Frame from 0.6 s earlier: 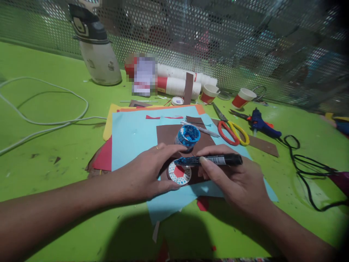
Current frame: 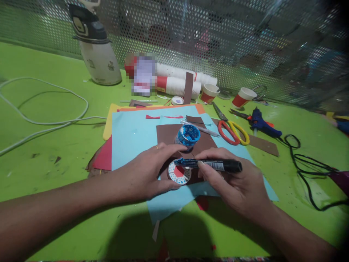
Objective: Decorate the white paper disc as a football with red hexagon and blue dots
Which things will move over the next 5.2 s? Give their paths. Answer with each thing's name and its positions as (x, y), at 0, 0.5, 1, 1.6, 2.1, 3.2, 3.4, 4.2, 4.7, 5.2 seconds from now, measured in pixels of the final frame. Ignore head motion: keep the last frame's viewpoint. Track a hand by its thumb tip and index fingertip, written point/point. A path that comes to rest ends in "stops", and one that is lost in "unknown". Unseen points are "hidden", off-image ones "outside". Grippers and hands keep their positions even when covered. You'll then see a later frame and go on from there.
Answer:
black marker pen: (208, 164) (217, 161) (211, 161) (210, 161) (226, 158) (214, 161) (213, 160) (219, 160) (218, 161) (216, 160)
right hand: (201, 165)/(197, 163) (210, 161)/(206, 159) (204, 161)/(200, 157) (203, 161)/(199, 159) (213, 156)/(211, 155) (205, 160)/(202, 157) (207, 161)/(203, 158) (210, 158)/(209, 158) (208, 159)/(207, 160) (207, 158)/(205, 159)

